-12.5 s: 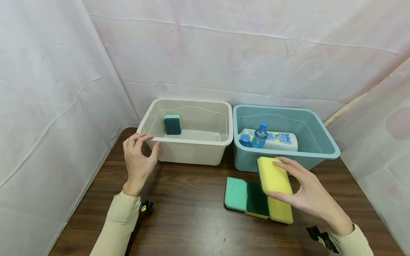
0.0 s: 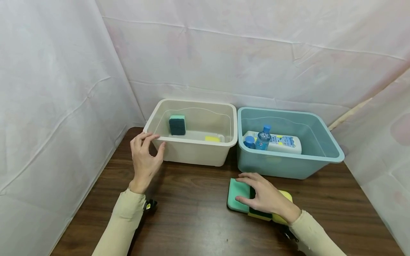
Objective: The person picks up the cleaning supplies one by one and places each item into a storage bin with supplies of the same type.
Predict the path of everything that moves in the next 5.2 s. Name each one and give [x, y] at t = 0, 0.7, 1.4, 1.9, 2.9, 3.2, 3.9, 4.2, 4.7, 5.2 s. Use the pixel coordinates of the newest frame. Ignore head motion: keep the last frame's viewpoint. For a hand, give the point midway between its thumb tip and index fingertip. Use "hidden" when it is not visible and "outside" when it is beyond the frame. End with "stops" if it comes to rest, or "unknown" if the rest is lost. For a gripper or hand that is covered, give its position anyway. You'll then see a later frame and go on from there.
mint green sponge: [239, 195] [239, 195] [238, 195] [238, 195] [237, 193] [236, 190] [233, 185] [233, 183] [229, 180] [227, 176]

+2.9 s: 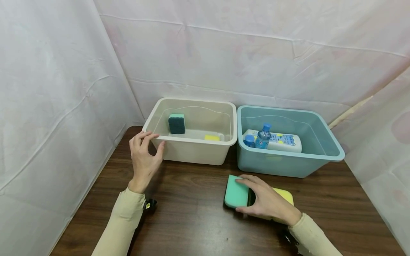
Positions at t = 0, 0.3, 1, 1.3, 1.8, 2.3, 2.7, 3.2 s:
mint green sponge: [236, 192] [236, 189] [233, 184] [232, 182] [229, 179] [227, 175] [227, 174] [231, 167]
right hand: [235, 196] [235, 193] [232, 188] [232, 184] [230, 181] [228, 178] [228, 176] [232, 170]

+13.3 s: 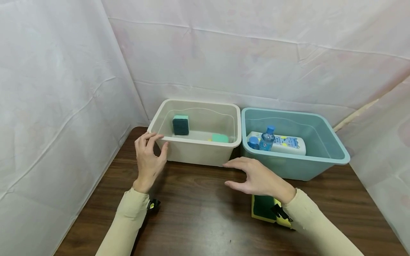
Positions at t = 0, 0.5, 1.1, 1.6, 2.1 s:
right hand: [224, 177] [234, 183] [245, 189] [253, 195] [260, 200]

